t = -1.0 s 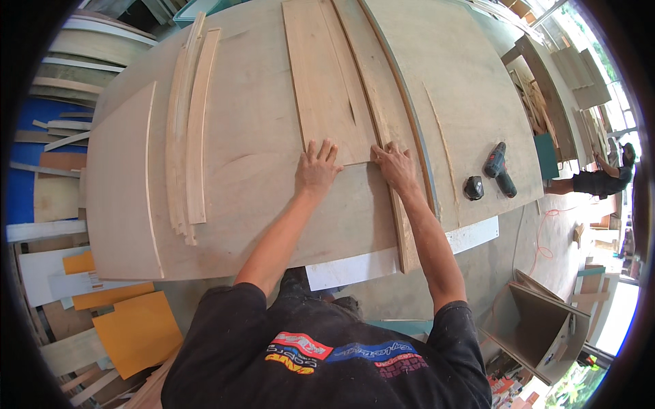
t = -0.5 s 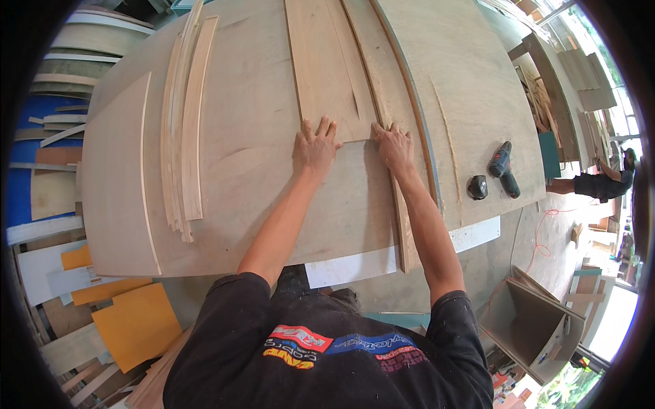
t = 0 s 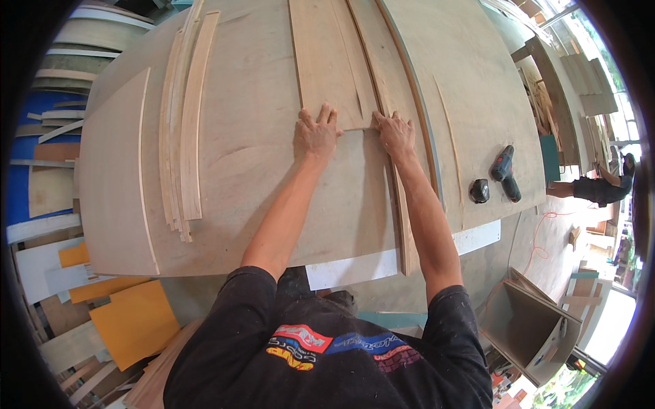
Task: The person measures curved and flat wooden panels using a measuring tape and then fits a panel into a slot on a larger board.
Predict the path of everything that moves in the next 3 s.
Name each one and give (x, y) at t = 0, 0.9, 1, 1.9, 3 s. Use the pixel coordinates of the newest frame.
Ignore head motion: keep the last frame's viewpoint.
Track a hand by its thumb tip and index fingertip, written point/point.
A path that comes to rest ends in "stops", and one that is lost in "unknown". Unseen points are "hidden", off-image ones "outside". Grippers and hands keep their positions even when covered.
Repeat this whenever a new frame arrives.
wide flat wooden panel: (325, 51) (270, 31) (263, 32) (255, 29) (268, 33)
narrow wooden strip: (359, 51) (335, 4) (320, 7) (281, 70) (209, 85)
left hand: (340, 131)/(332, 109) (276, 109)/(260, 94) (276, 106)/(258, 95) (282, 158)/(260, 150) (219, 161)/(196, 152)
right hand: (383, 124)/(378, 116) (355, 60)/(359, 54) (337, 59)/(344, 55) (263, 225)/(279, 191) (256, 129)/(285, 98)

